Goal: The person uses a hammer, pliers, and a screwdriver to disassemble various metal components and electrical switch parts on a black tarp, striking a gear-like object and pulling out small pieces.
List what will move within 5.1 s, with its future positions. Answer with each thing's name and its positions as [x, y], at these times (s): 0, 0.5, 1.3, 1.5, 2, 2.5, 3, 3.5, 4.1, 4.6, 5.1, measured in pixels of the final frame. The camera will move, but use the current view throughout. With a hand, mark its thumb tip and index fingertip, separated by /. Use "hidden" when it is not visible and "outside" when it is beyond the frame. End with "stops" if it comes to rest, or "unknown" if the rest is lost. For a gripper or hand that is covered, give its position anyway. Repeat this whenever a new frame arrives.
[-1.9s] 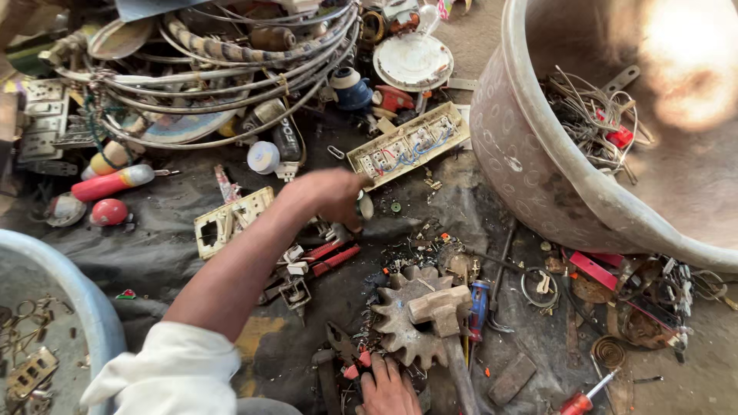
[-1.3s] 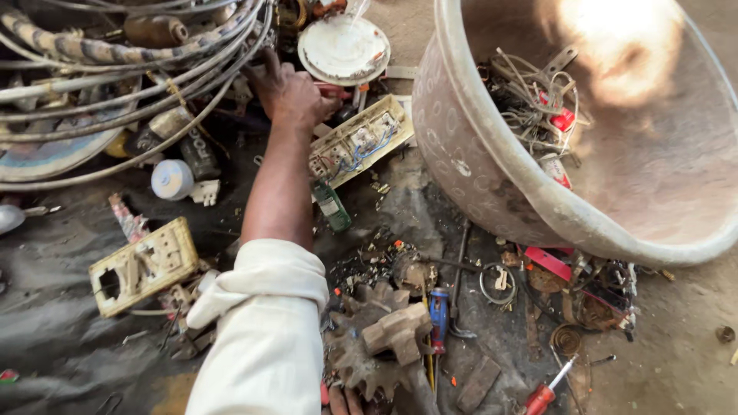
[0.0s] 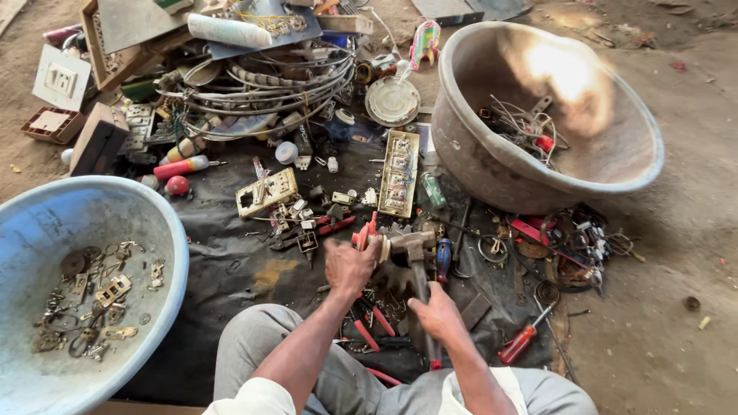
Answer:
red plastic bulb holder: [368, 239] [377, 256] [377, 248] [375, 249] [375, 246] [371, 247] [372, 244] [377, 254] [373, 251] stops
metal hammer: [420, 274] [425, 278] [452, 266] [452, 251] [414, 259] [431, 250] [415, 255] [415, 258] [421, 252] [419, 255] [414, 247]
left hand: [379, 242]/[352, 253] [367, 235]/[370, 237] [362, 229]/[372, 237] [361, 228]/[366, 236] [366, 226]/[368, 231] [362, 222]/[367, 228] [362, 225]/[367, 230] [370, 227]/[368, 226] [366, 232]/[365, 234] [354, 224]/[357, 229] [360, 228]/[351, 215]
right hand: [412, 300]/[427, 287] [418, 291]/[420, 295] [426, 279]/[435, 262] [432, 281]/[440, 269] [410, 290]/[416, 280] [426, 275]/[433, 270] [414, 281]/[423, 276] [415, 279]/[423, 273] [421, 284]/[424, 277] [418, 290]/[430, 272] [417, 283]/[422, 266]

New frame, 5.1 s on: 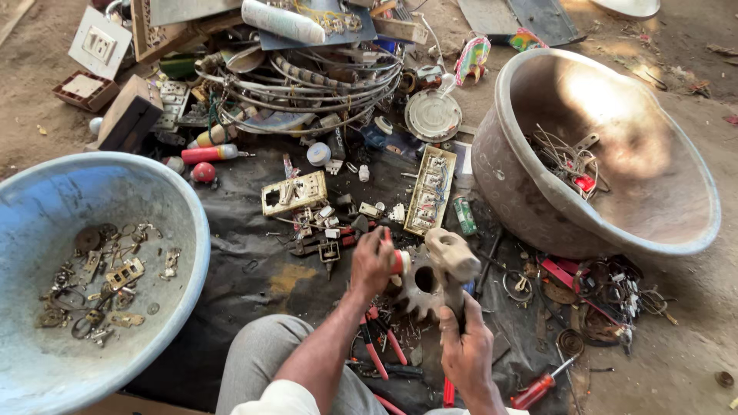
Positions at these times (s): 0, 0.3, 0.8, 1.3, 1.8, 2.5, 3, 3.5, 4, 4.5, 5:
red plastic bulb holder: [395, 261] [396, 263] [403, 269] [391, 262] [382, 257] [412, 279] [375, 238] [419, 272] [422, 252] [395, 252] [395, 246]
metal hammer: [453, 278] [453, 278] [459, 282] [449, 300] [439, 293] [453, 289] [453, 289] [453, 289] [453, 289] [467, 274] [484, 282]
left hand: [387, 239]/[378, 222] [399, 281]/[395, 237] [403, 285]/[403, 251] [393, 278]/[381, 238] [387, 272]/[368, 235] [419, 272]/[422, 256] [380, 227]/[378, 208] [435, 269]/[434, 247] [438, 269]/[428, 219] [397, 218]/[402, 235] [382, 215]/[413, 231]
right hand: [445, 311]/[452, 292] [445, 307]/[443, 298] [440, 310]/[438, 298] [435, 321]/[441, 312] [427, 316]/[433, 298] [418, 307]/[433, 277] [477, 301]/[478, 285] [420, 296]/[431, 278] [460, 285]/[462, 277] [452, 309]/[468, 293] [461, 314]/[480, 321]

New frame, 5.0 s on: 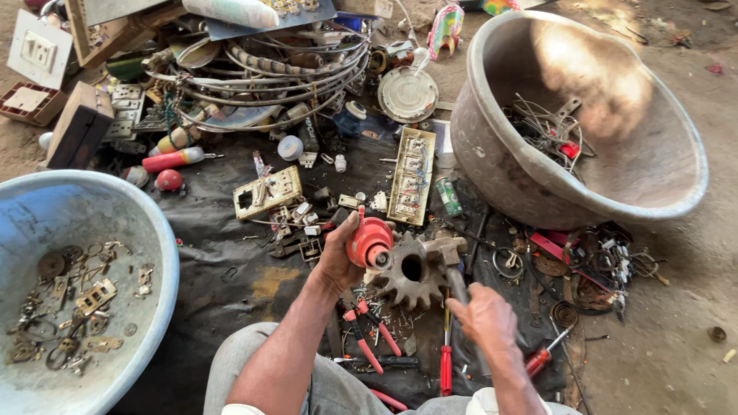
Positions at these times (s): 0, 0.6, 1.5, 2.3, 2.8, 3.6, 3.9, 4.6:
red plastic bulb holder: [370, 242] [372, 236] [395, 262] [383, 257] [383, 251] [377, 256] [374, 251] [383, 255]
metal hammer: [454, 277] [446, 268] [446, 268] [459, 272] [377, 311] [381, 307] [388, 300] [383, 301]
left hand: [353, 211]/[389, 224] [352, 209]/[374, 218] [377, 239]/[382, 249] [365, 234]/[366, 244] [369, 232]/[369, 241] [358, 242]/[361, 250] [372, 243]/[361, 245] [377, 246]/[370, 246]
right hand: [447, 302]/[467, 307] [523, 251]/[506, 248] [409, 283]/[421, 264] [449, 289]/[451, 293] [425, 357]/[439, 313] [422, 341]/[439, 302] [429, 348]/[447, 311] [419, 327]/[430, 302]

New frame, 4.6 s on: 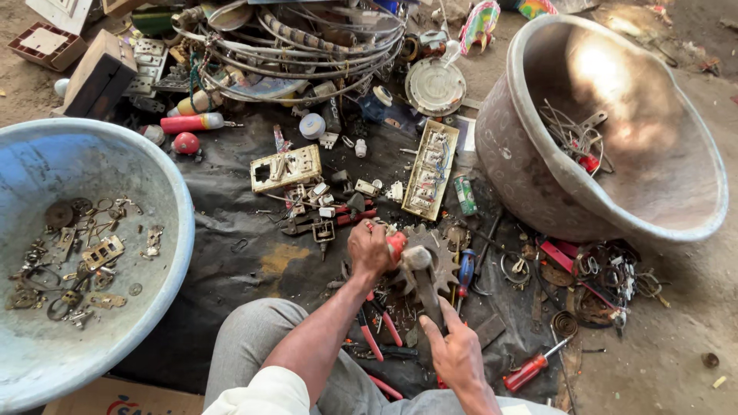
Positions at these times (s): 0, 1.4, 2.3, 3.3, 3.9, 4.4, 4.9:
red plastic bulb holder: [394, 246] [402, 242] [422, 245] [439, 257] [406, 259] stops
metal hammer: [424, 286] [499, 289] [484, 290] [530, 289] [483, 315] [723, 400] outside
left hand: [390, 236]/[382, 235] [388, 260]/[392, 241] [402, 268]/[413, 248] [422, 261]/[428, 244] [391, 266]/[393, 255] [384, 257]/[391, 250] [385, 260]/[392, 249]
right hand: [427, 320]/[439, 296] [453, 310]/[451, 301] [452, 313]/[458, 295] [471, 305]/[465, 299] [445, 321]/[460, 297] [553, 359]/[559, 323] [601, 382]/[572, 356]

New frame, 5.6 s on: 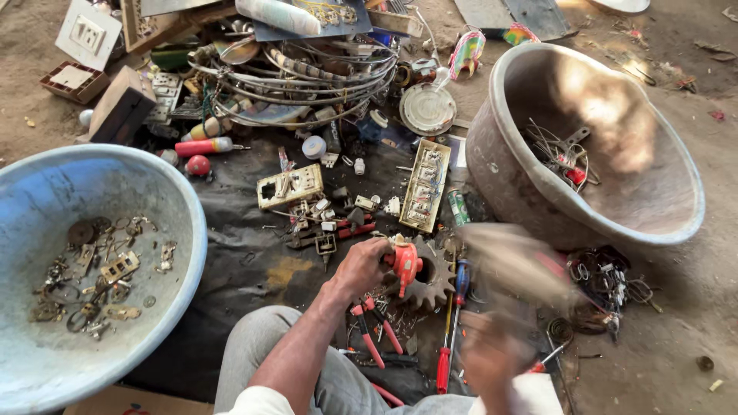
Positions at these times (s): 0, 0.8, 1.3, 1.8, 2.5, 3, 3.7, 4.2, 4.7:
red plastic bulb holder: [405, 263] [401, 254] [396, 250] [398, 248] [399, 252] [404, 255] [381, 240] [402, 256] [382, 237]
metal hammer: [513, 288] [465, 280] [470, 283] [457, 288] [435, 275] [533, 293] [446, 287] [488, 296] [425, 296]
left hand: [390, 267]/[393, 256] [380, 256]/[386, 250] [387, 253]/[382, 233] [380, 241]/[384, 251] [392, 260]/[392, 257] [392, 262]/[391, 254] [382, 249]/[380, 255] [393, 263]/[385, 264] [380, 254]/[386, 246]
right hand: [468, 307]/[481, 280] [455, 325]/[465, 306] [457, 324]/[462, 299] [446, 324]/[452, 304] [428, 312]/[437, 292] [484, 325]/[492, 302] [444, 318]/[462, 297] [469, 333]/[480, 311] [422, 333]/[436, 309]

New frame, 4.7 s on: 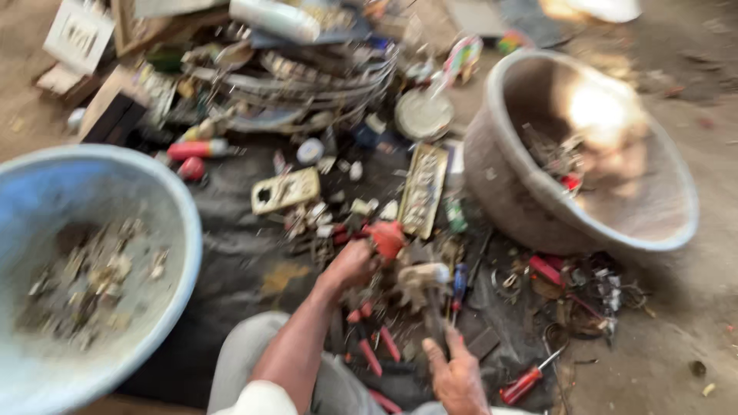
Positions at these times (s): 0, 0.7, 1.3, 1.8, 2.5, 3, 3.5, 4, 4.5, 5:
red plastic bulb holder: [386, 240] [382, 233] [410, 273] [409, 267] [404, 272] [406, 270] [410, 272] [409, 266] [406, 264] [410, 275]
metal hammer: [430, 300] [453, 301] [455, 296] [450, 287] [451, 293] [581, 373] [510, 322] [550, 326] [523, 303] [451, 296]
left hand: [384, 257]/[390, 248] [392, 240]/[361, 236] [402, 277]/[422, 256] [388, 277]/[402, 250] [400, 287]/[396, 254] [405, 285]/[400, 252] [407, 287]/[406, 254] [408, 281]/[404, 247] [406, 276]/[400, 239] [409, 293]/[403, 259]
right hand: [427, 337]/[441, 312] [446, 322]/[441, 321] [447, 318]/[443, 315] [444, 324]/[453, 300] [449, 331]/[462, 303] [505, 372]/[493, 341] [473, 351]/[480, 332] [493, 350]/[491, 335] [496, 339]/[495, 319] [453, 329]/[467, 310]

